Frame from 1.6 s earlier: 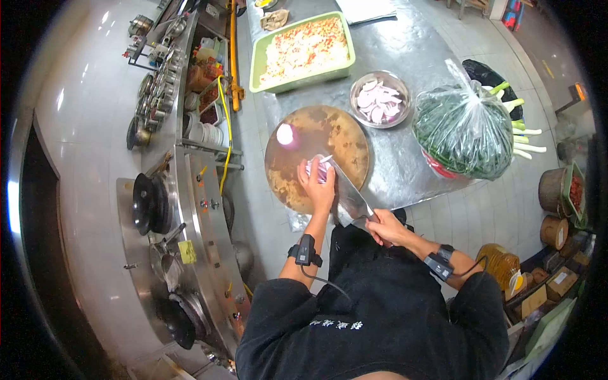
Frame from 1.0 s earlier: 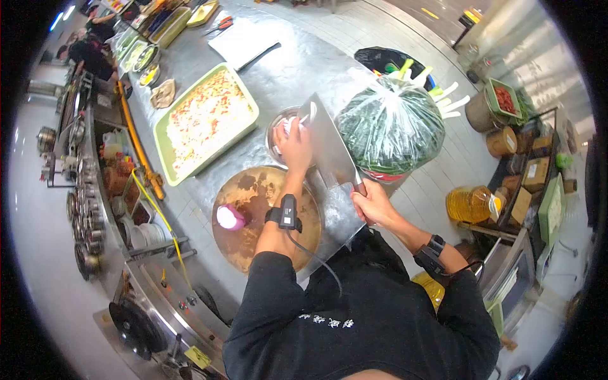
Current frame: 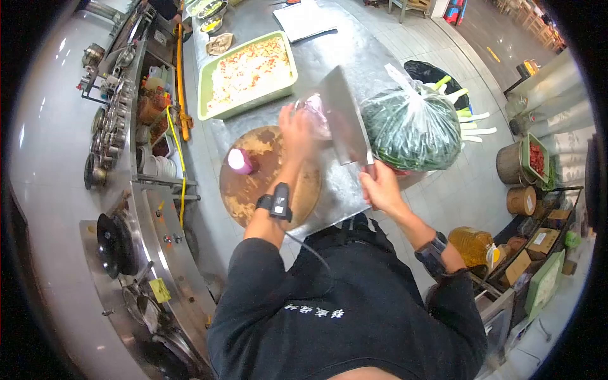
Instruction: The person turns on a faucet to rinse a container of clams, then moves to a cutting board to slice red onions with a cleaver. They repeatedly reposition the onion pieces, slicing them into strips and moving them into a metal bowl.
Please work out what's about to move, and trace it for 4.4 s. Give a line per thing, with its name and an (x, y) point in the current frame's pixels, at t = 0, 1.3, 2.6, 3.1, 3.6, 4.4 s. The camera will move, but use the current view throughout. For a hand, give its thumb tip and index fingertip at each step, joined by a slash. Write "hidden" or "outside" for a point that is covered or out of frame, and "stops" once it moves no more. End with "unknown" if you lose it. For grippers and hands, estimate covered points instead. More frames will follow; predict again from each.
steel cleaver with wooden handle: (347, 122) (298, 184) (257, 181) (233, 208) stops
peeled red onion: (241, 161) (244, 155) (243, 207) stops
left hand: (305, 119)/(300, 110) (256, 159)/(240, 146) (247, 188)/(243, 180) (243, 167)/(244, 160) (217, 149)/(221, 150) (225, 150)/(226, 152)
right hand: (360, 174)/(363, 176) (325, 217)/(328, 216) (297, 210)/(277, 194) (219, 264)/(207, 261) (220, 265)/(207, 265) (235, 266)/(216, 266)

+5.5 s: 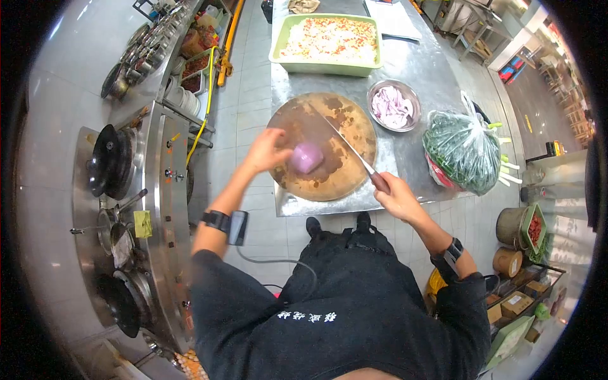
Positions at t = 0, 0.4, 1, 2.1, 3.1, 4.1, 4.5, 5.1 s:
steel cleaver with wooden handle: (351, 152) (352, 161) (354, 160) (325, 161) (313, 153) (369, 165) (382, 169) (359, 173)
peeled red onion: (306, 158) (308, 154) (303, 145) (298, 147) (307, 147) (325, 141) (335, 149) (320, 162)
left hand: (290, 156)/(284, 134) (313, 164)/(303, 142) (300, 138)/(300, 136) (300, 142)/(297, 133) (304, 146)/(294, 131) (312, 128)/(313, 109) (316, 153)/(327, 140) (311, 174)/(316, 160)
right hand: (378, 194)/(376, 180) (375, 213)/(376, 206) (375, 210)/(374, 204) (352, 216)/(359, 207) (325, 186)/(333, 183) (379, 206)/(378, 208) (393, 212)/(395, 214) (385, 215)/(390, 207)

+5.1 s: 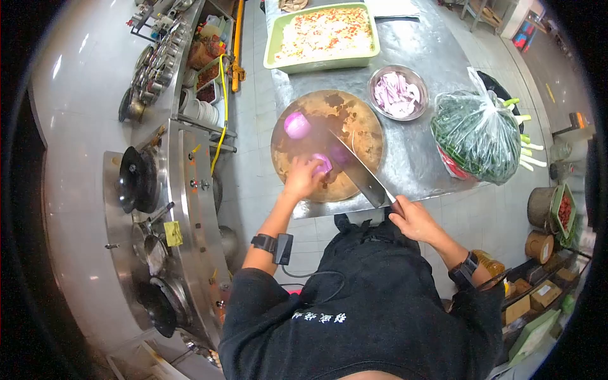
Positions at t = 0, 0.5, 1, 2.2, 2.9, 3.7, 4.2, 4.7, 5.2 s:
steel cleaver with wooden handle: (360, 174) (361, 171) (351, 168) (343, 165) (336, 169) (336, 170) (328, 171) (329, 173) (322, 172)
peeled red onion: (320, 165) (320, 168) (319, 167) (317, 168) (317, 169) (316, 171) (314, 170) (312, 173) (310, 175)
left hand: (318, 176)/(321, 162) (316, 176)/(328, 156) (315, 174)/(324, 155) (315, 172)/(319, 154) (313, 173)/(315, 156) (310, 173)/(313, 158) (310, 174)/(310, 161) stops
right hand: (391, 215)/(397, 206) (394, 205)/(401, 205) (383, 206)/(390, 204) (375, 208)/(382, 200) (367, 211)/(373, 202) (367, 215)/(375, 210) (361, 211)/(368, 206) (361, 215)/(368, 210) (355, 212)/(360, 205)

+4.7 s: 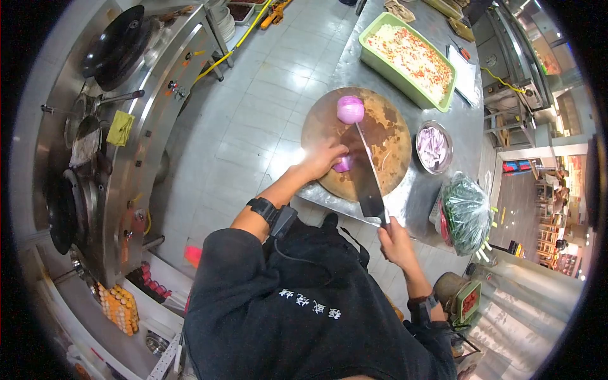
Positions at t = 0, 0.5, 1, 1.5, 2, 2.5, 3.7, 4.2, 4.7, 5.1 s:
steel cleaver with wooden handle: (368, 175) (360, 170) (361, 175) (355, 175) (365, 179) (367, 182) (361, 181) (367, 186) (372, 182) (386, 174)
red onion half: (351, 109) (351, 109) (351, 109) (351, 109) (351, 109) (351, 109) (351, 109) (351, 109) (355, 109) (343, 134)
left hand: (341, 161)/(347, 151) (340, 162)/(344, 152) (338, 162)/(341, 156) (335, 161)/(338, 155) (342, 162)/(345, 156) (341, 160)/(344, 155) (334, 156)/(337, 153) (323, 135)/(322, 129) (357, 116)/(364, 105) (348, 137)/(348, 119)
right hand: (378, 228)/(384, 227) (373, 222)/(378, 218) (375, 230)/(380, 227) (366, 227)/(372, 224) (378, 228)/(382, 225) (381, 230)/(386, 228) (375, 229)/(379, 225) (378, 237)/(380, 236) (380, 227)/(385, 226) (395, 219)/(398, 216)

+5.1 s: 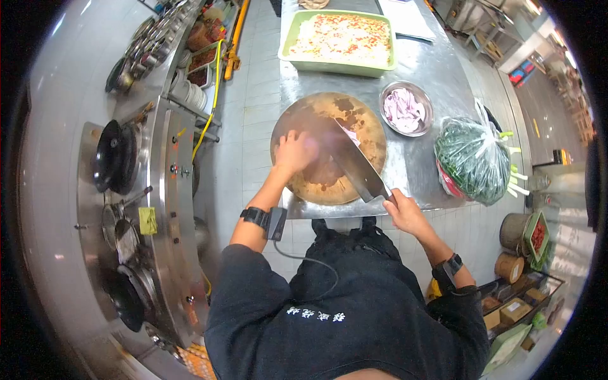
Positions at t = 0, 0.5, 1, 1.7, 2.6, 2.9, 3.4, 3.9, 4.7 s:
steel cleaver with wooden handle: (357, 165) (354, 166) (347, 167) (345, 168) (339, 166) (343, 168) (335, 168) (334, 168) (341, 177)
red onion half: (308, 147) (318, 162) (315, 163) stops
left hand: (311, 149)/(304, 133) (314, 171)/(323, 151) (315, 169)/(323, 149) (314, 171)/(319, 151) (315, 171)/(317, 152) (315, 171)/(315, 153) (314, 171)/(313, 154) (312, 169)/(310, 153) (312, 168)/(308, 155)
right hand: (385, 204)/(390, 199) (384, 203)/(392, 198) (378, 204)/(383, 201) (378, 208)/(386, 204) (369, 207)/(376, 201) (375, 208)/(382, 204) (364, 206)/(372, 205) (367, 209)/(375, 206) (373, 212)/(378, 207)

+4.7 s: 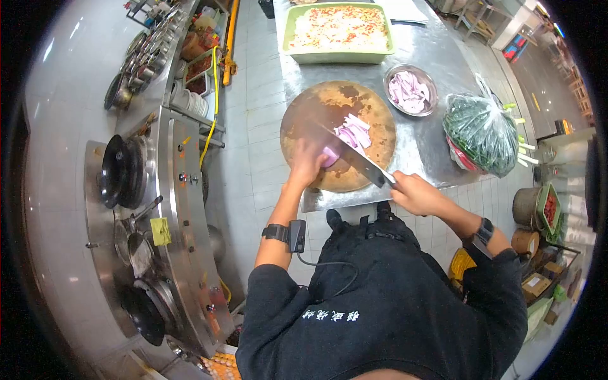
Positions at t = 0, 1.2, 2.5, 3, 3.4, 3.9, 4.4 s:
steel cleaver with wooden handle: (357, 160) (352, 162) (345, 165) (347, 167) (347, 164) (343, 165) (341, 166)
right hand: (394, 191)/(397, 187) (391, 193)/(394, 189) (384, 199)/(389, 194) (383, 203)/(388, 197) (386, 203)/(392, 196) (376, 200)/(381, 194) (372, 199)/(378, 193)

